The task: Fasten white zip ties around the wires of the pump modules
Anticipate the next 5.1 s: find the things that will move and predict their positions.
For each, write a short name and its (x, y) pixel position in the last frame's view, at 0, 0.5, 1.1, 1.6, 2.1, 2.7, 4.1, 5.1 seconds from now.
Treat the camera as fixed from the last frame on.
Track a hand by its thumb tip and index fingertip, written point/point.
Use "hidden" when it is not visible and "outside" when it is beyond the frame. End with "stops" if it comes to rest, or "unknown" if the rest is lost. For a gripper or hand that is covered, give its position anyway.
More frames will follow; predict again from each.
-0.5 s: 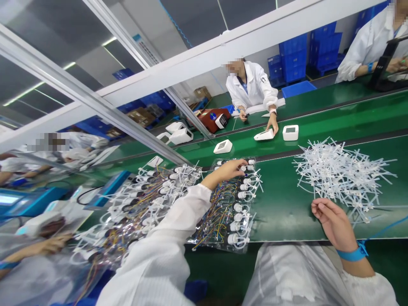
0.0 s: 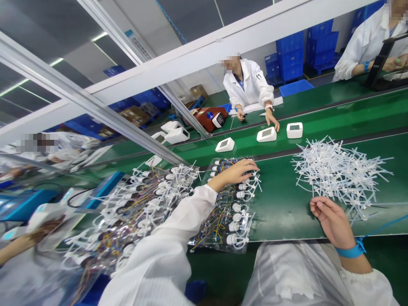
left hand: (252, 174)/(259, 171) (252, 168)/(254, 170) (252, 170)/(254, 171) (247, 174)/(251, 171) (246, 171)/(249, 168) (250, 174)/(249, 173) stops

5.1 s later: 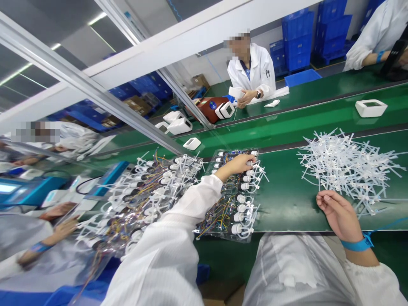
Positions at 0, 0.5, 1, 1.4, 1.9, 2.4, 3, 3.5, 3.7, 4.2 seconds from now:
left hand: (251, 167)/(255, 165) (253, 167)/(256, 164) (249, 166)/(252, 167) (249, 166)/(252, 166) (251, 165)/(255, 163) (247, 158)/(252, 156) (243, 154)/(245, 153) (245, 155)/(245, 156) (247, 159)/(245, 159) (249, 161)/(242, 162)

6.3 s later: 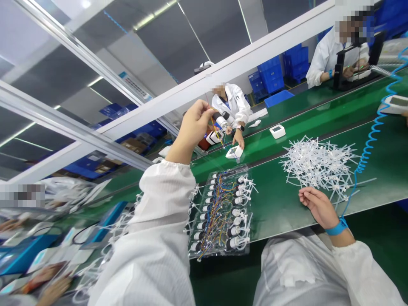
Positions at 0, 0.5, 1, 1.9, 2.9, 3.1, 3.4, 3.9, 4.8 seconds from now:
black and white pump module with colored wires: (215, 136) (259, 153) (274, 177) (275, 184) (282, 210) (296, 236) (301, 212) (303, 201) (290, 201)
black and white pump module with colored wires: (219, 120) (268, 151) (279, 174) (277, 171) stops
left hand: (213, 111)/(212, 113) (259, 142)/(260, 145) (276, 172)/(272, 174) (256, 173)/(256, 177) (270, 199)/(271, 209) (282, 202)/(284, 213) (269, 188)/(274, 193) (268, 193)/(272, 195) (289, 213)/(288, 212)
right hand: (304, 192)/(300, 192) (303, 192)/(299, 192) (301, 191)/(299, 192) (303, 191)/(300, 192) (296, 215)/(284, 197) (304, 218)/(281, 213) (290, 210)/(289, 208) (291, 196)/(291, 188) (285, 206)/(275, 191)

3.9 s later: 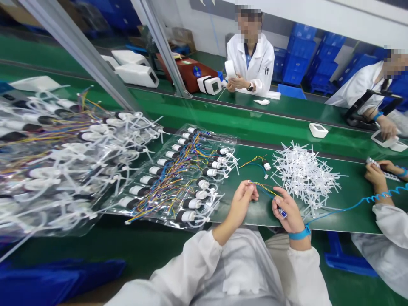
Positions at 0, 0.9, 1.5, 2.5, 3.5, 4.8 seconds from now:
black and white pump module with colored wires: (280, 207) (266, 201) (267, 203) (267, 202) (265, 202) (260, 199)
left hand: (254, 186)/(254, 188) (260, 212)/(261, 211) (259, 214)/(260, 212) (258, 214)/(264, 214) (259, 211)/(264, 207) (260, 200)/(263, 194)
right hand: (275, 198)/(274, 189) (262, 204)/(259, 186) (269, 176)/(274, 169) (280, 179)/(275, 171) (283, 196)/(286, 198) (281, 194)/(280, 193)

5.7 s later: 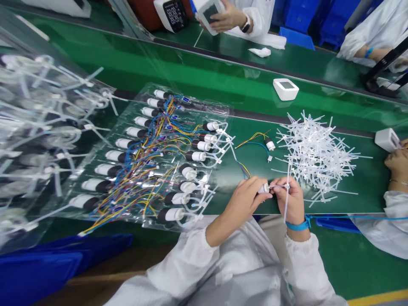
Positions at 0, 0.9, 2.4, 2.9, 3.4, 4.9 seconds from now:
black and white pump module with colored wires: (263, 189) (264, 190) (264, 192) (263, 193) (265, 194) (264, 197)
white cross-shaped tie piece: (288, 186) (286, 190) (286, 193) (287, 194) (286, 197) (283, 199)
left hand: (269, 192)/(269, 192) (272, 196)/(267, 195) (274, 201)/(264, 198) (275, 206)/(264, 199) stops
right hand: (273, 187)/(278, 187) (269, 190)/(276, 183) (271, 192)/(275, 179) (271, 195)/(272, 193) (270, 196)/(269, 196) (270, 198)/(266, 199)

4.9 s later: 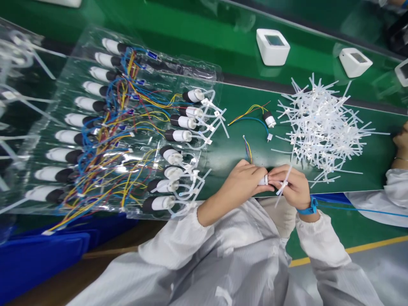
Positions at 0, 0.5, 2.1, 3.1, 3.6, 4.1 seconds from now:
black and white pump module with colored wires: (263, 179) (263, 176) (255, 158) hidden hidden (254, 161)
white cross-shaped tie piece: (285, 183) (287, 187) (276, 155) hidden hidden (274, 157)
left hand: (276, 191)/(262, 183) (258, 175)/(273, 174) (246, 176)/(253, 165) unknown
right hand: (270, 181)/(266, 182) (276, 174)/(276, 171) (269, 170)/(272, 161) unknown

